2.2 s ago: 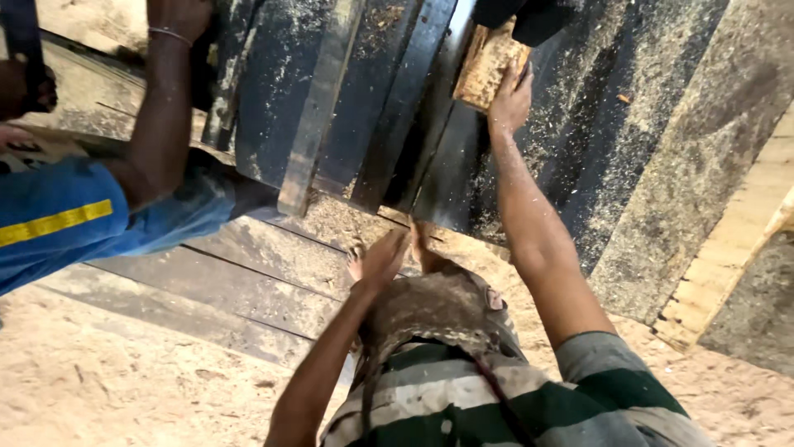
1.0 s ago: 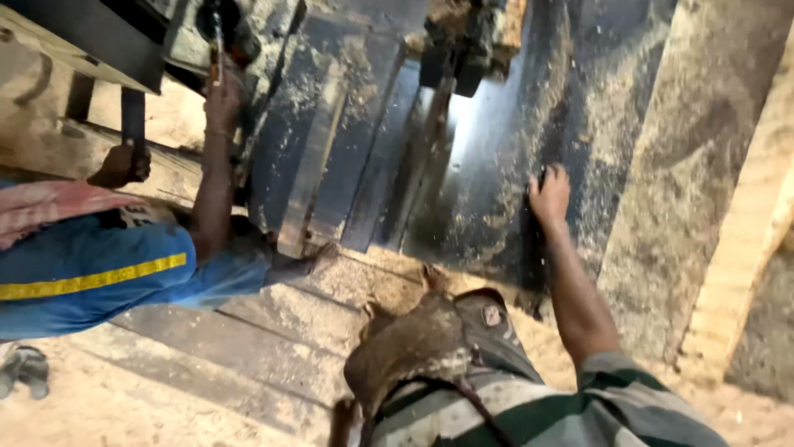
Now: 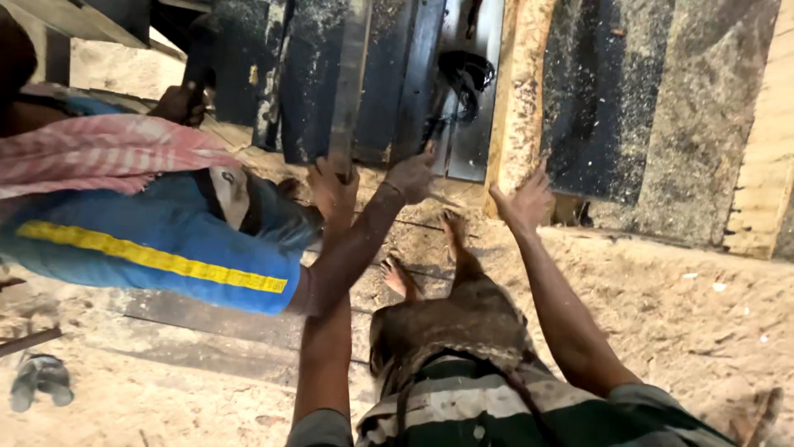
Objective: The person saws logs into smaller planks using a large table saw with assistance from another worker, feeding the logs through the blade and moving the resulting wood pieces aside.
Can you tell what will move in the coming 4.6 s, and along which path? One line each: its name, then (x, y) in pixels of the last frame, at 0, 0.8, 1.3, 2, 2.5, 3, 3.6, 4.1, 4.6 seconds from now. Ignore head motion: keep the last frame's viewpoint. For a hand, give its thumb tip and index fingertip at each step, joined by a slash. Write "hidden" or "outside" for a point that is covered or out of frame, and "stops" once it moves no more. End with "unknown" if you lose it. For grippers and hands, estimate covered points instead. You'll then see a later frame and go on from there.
bark-edged log slab: (521, 106) (516, 116) (516, 116) (455, 149) (467, 80) (469, 91) (468, 68) (478, 31) hidden
long dark flat guide strip: (350, 84) (435, 133) (435, 74) stops
left hand: (440, 180)/(436, 175) (432, 225)/(400, 211) (504, 180)/(494, 182) (426, 259)/(435, 255) (469, 171)/(434, 138) (472, 119)/(446, 88) (445, 119)/(440, 106) (454, 30)/(452, 18) (432, 150)/(422, 137)
right hand: (492, 182)/(547, 157) (427, 168)/(445, 150) (501, 110)/(543, 85) (425, 201)/(478, 167) (439, 126)/(492, 94) (451, 76)/(500, 47) (482, 120)/(489, 109) (497, 35)/(502, 31) outside

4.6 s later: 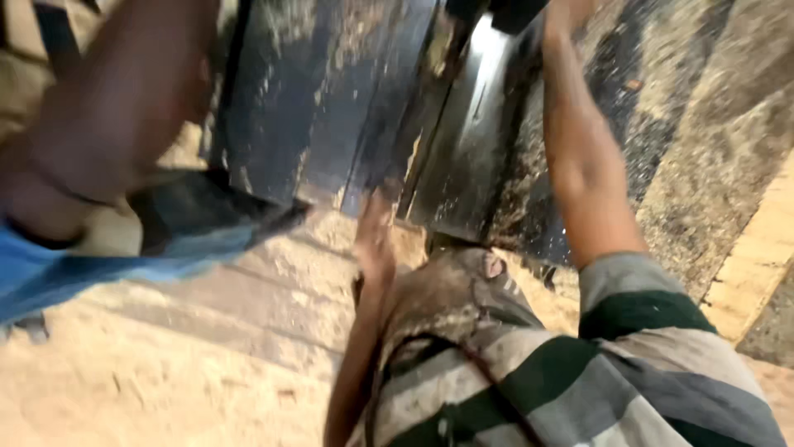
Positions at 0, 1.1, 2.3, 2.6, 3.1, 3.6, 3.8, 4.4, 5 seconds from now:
bark-edged log slab: hidden (470, 168) (444, 112) (441, 121) (453, 93) (465, 57) (469, 66) (484, 65) (503, 65)
left hand: (381, 219)/(375, 198) (396, 276)/(392, 259) (448, 183)/(415, 120) (430, 216)/(403, 150) (405, 178)/(418, 149) (432, 110)/(433, 87) (399, 188)/(397, 173) (211, 131)/(194, 123) (213, 97)/(218, 106)
right hand: outside (445, 176)/(504, 145) (421, 126)/(480, 92) (438, 138)/(468, 120) (465, 138)/(458, 131) (497, 58)/(487, 42) (500, 59)/(501, 44) (566, 36)/(571, 17) (519, 260)/(522, 255)

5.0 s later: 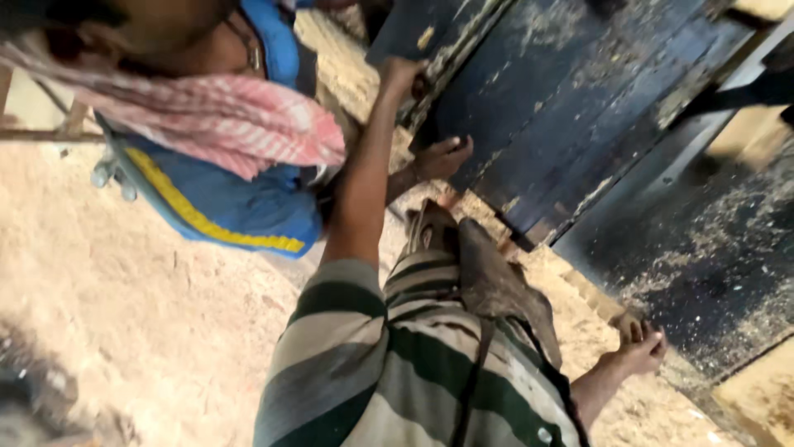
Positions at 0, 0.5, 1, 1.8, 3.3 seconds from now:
bark-edged log slab: (748, 139) (701, 216) (690, 233) (690, 216) (625, 172)
left hand: (427, 59)/(423, 68) (441, 33)/(431, 26) outside (585, 218)/(589, 209) (595, 249)/(604, 197)
right hand: (667, 325)/(668, 320) (647, 260)/(692, 268) (654, 259)/(690, 268) (675, 224)/(722, 214) (603, 170)/(641, 171)

